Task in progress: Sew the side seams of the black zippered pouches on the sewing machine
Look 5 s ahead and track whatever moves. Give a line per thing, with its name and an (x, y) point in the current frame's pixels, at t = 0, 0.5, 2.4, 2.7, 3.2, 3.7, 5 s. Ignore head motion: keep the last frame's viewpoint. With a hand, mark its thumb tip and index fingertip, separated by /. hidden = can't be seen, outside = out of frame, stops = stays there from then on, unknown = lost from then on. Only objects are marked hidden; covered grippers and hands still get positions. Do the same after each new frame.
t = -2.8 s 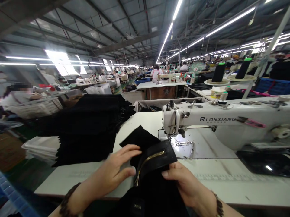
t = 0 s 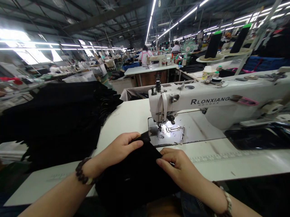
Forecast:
black zippered pouch: (135, 176) (139, 176) (145, 147) (147, 149) (145, 148) (145, 146) (136, 136)
left hand: (145, 142)/(144, 147) (146, 136)/(144, 144) (155, 122)/(157, 122) (155, 123)/(158, 124) unknown
right hand: (157, 159)/(169, 174) (159, 159)/(168, 171) (163, 140)/(164, 143) (165, 143)/(164, 145) (165, 145)/(167, 149) (165, 145)/(167, 149) (163, 140)/(161, 142)

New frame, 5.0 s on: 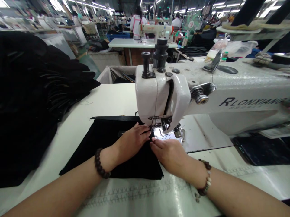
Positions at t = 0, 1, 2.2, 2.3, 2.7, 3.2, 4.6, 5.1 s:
black zippered pouch: (114, 143) (111, 147) (116, 146) (117, 146) (116, 146) (117, 147) (118, 115) (117, 115)
left hand: (147, 137)/(151, 135) (139, 143)/(146, 139) (153, 177)/(158, 171) (153, 178)/(158, 171) (154, 179)/(158, 172) (153, 183)/(160, 176) (146, 132)/(150, 135) (146, 129)/(150, 132)
right hand: (154, 150)/(151, 150) (163, 179)/(159, 166) (164, 198)/(166, 186) (164, 199)/(166, 186) (165, 202)/(163, 184) (170, 197)/(164, 181) (156, 152)/(156, 145) (156, 153)/(156, 145)

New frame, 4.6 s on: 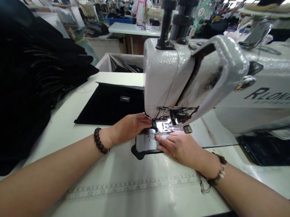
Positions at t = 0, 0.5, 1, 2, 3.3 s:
black zippered pouch: (118, 105) (117, 105) (115, 106) (126, 195) (127, 215)
left hand: (148, 125)/(152, 129) (148, 122)/(152, 125) (149, 123)/(151, 125) (152, 141)/(155, 136) outside
right hand: (158, 147)/(158, 139) (158, 147)/(157, 139) (158, 147)/(157, 140) (161, 150)/(158, 141) outside

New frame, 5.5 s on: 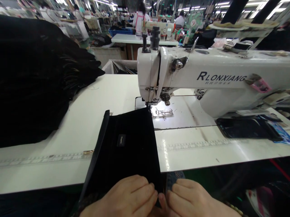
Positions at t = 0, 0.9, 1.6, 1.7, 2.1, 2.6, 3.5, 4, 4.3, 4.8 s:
black zippered pouch: (128, 149) (129, 114) (127, 99) (127, 97) (126, 94) (112, 114) (119, 147) (113, 137) (115, 138) (119, 127)
left hand: (153, 200)/(158, 198) (147, 135)/(149, 141) (145, 119)/(147, 120) (145, 116)/(147, 118) (143, 107)/(146, 113) (133, 122)/(136, 121) (140, 133)/(148, 122) (143, 155)/(148, 142) (139, 152)/(151, 143) (144, 144)/(152, 137)

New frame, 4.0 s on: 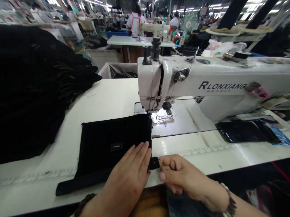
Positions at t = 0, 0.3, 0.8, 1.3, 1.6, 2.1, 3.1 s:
black zippered pouch: (114, 151) (117, 152) (119, 138) (122, 118) (120, 117) (123, 120) (120, 115)
left hand: (146, 168)/(151, 152) (143, 167)/(154, 154) (146, 154)/(154, 146) (145, 131)/(152, 129) (146, 122)/(149, 123) (145, 133)/(151, 128) (146, 123)/(149, 123)
right hand: (158, 176)/(163, 178) (165, 168)/(165, 174) (161, 162)/(166, 169) (157, 134)/(166, 140) (155, 125)/(159, 122) (165, 132)/(170, 136) (158, 124)/(153, 121)

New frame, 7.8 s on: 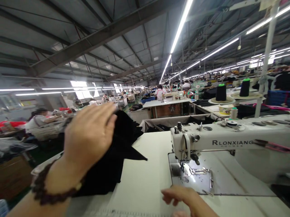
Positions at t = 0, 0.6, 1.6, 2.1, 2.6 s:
black zippered pouch: (111, 121) (108, 131) stops
black zippered pouch: (119, 146) (156, 205) outside outside outside
left hand: (114, 120)/(116, 109) (172, 202)/(178, 199) outside/(155, 187) unknown

